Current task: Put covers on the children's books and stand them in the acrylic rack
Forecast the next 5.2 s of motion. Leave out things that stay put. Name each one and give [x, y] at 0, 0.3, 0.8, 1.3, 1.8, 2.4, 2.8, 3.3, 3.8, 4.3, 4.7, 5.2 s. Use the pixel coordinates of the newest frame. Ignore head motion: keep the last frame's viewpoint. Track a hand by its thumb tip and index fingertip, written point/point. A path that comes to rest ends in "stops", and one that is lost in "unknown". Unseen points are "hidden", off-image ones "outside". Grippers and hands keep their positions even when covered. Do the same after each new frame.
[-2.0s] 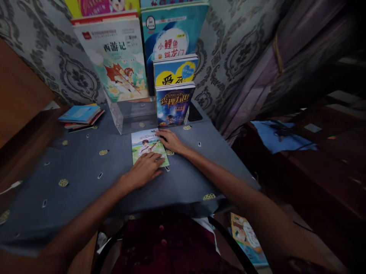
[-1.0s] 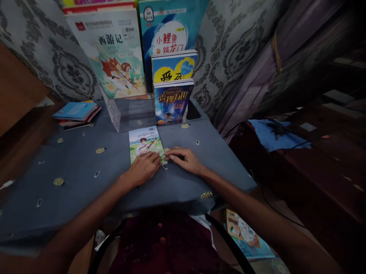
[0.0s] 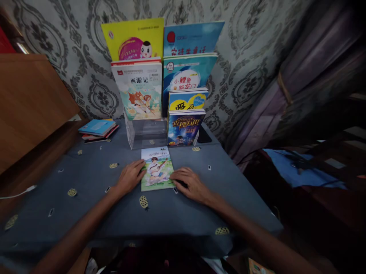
book with boy playing guitar on cover: [157, 167] [157, 167] [157, 167] [157, 167] [157, 167] [157, 167] [157, 164] [157, 159] [156, 160] [153, 162] stops
left hand: [144, 170]/[146, 164] [145, 159]/[146, 154] [145, 158]/[146, 153] [145, 158]/[147, 153] [145, 158]/[146, 153] [143, 156]/[144, 149] [147, 158]/[147, 154] [144, 154]/[145, 148] [144, 151]/[146, 152] [139, 150]/[147, 153] stops
right hand: [173, 181]/[167, 180] [167, 167]/[162, 163] [165, 157]/[162, 151] [167, 165]/[164, 156] [169, 190]/[163, 161] unknown

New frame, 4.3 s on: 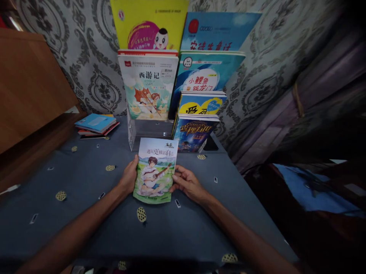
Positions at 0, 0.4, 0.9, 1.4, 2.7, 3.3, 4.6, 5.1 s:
book with boy playing guitar on cover: [156, 170] [155, 171] [156, 172] [155, 178] [158, 179] [158, 164] [150, 133] [148, 129]
left hand: [140, 154]/[148, 158] [140, 153]/[147, 158] [139, 153]/[147, 157] [144, 155]/[147, 157] [154, 164]/[152, 158] [138, 155]/[142, 150] [135, 138]/[135, 128] [132, 132]/[132, 121]
right hand: [172, 176]/[168, 172] [173, 178]/[168, 173] [173, 179]/[166, 173] [170, 182]/[163, 176] [176, 180]/[170, 183] [176, 168]/[167, 163] [164, 138]/[160, 134] [163, 129]/[159, 124]

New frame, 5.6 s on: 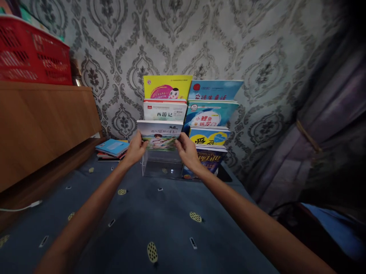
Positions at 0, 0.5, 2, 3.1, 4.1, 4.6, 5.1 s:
left hand: [147, 142]/[146, 133] [147, 143]/[147, 138] [144, 138]/[145, 138] [134, 157]/[136, 154] [118, 157]/[116, 155] unknown
right hand: [175, 141]/[172, 139] [173, 144]/[170, 141] [174, 152]/[170, 144] [174, 165]/[172, 151] [173, 198]/[168, 192] [173, 198]/[167, 195] [173, 198]/[167, 196]

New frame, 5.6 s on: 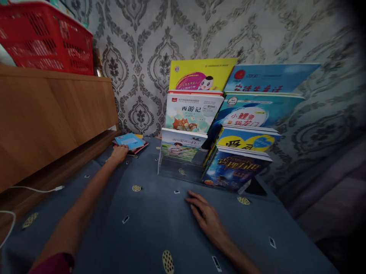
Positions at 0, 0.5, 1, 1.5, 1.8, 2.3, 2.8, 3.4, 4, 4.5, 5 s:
light blue book: [130, 142] [129, 162] [130, 163] [132, 176] [134, 181] [156, 196] [192, 212] stops
left hand: [129, 153]/[128, 148] [121, 179]/[126, 172] [127, 155]/[121, 151] [128, 164]/[124, 159] [130, 168]/[125, 164] [144, 185]/[135, 183] [169, 207]/[162, 205] [171, 195]/[172, 190] [171, 194]/[174, 190] [171, 194]/[174, 189] [228, 264]/[238, 261]
right hand: [192, 204]/[184, 201] [191, 205]/[183, 201] [191, 206]/[182, 201] [190, 206]/[181, 201] [190, 205]/[182, 200] [196, 201]/[187, 193] [196, 206]/[187, 198] [189, 210]/[182, 200] [180, 208]/[178, 192] [218, 210]/[210, 197] [223, 206]/[211, 196]

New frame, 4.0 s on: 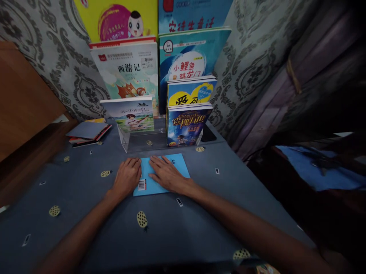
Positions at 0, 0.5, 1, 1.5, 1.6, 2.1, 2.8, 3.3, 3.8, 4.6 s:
light blue book: [161, 174] [161, 174] [161, 174] [161, 174] [161, 174] [163, 176] [175, 182] stops
left hand: [139, 166]/[143, 162] [139, 166]/[143, 161] [185, 199]/[193, 194] [186, 176]/[189, 170] [184, 170]/[186, 164] [166, 197]/[172, 180] [156, 181]/[162, 172] [150, 171]/[155, 166] [153, 170]/[155, 165] [178, 164]/[182, 155]
right hand: [149, 175]/[146, 163] [180, 164]/[174, 156] [182, 160]/[174, 155] [184, 158]/[176, 152] [184, 157]/[177, 149] [185, 167]/[179, 162] [201, 195]/[195, 194] [143, 171]/[141, 161] [167, 166]/[164, 155] [181, 162]/[176, 150]

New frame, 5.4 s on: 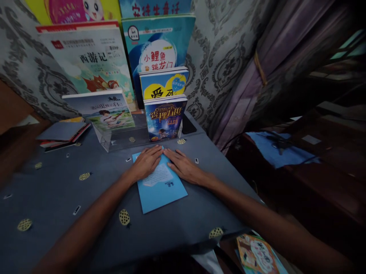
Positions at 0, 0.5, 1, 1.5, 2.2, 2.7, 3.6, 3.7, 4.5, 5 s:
light blue book: [158, 176] [158, 176] [158, 176] [158, 176] [158, 176] [158, 176] [158, 176] [158, 176] [158, 201] [163, 217]
left hand: [160, 158]/[164, 151] [161, 160]/[168, 155] [163, 165]/[170, 160] [166, 171]/[174, 166] [174, 203]/[185, 191] [174, 210]/[186, 196] [136, 228]/[152, 214] [132, 228]/[149, 215] [136, 261]/[145, 209] [132, 249]/[141, 220]
right hand: [167, 164]/[161, 152] [169, 171]/[163, 159] [173, 178]/[164, 164] [180, 188]/[169, 174] [193, 214]/[179, 196] [194, 214]/[179, 199] [193, 213]/[178, 199] [193, 212]/[178, 199] [182, 237]/[174, 203] [199, 235]/[184, 217]

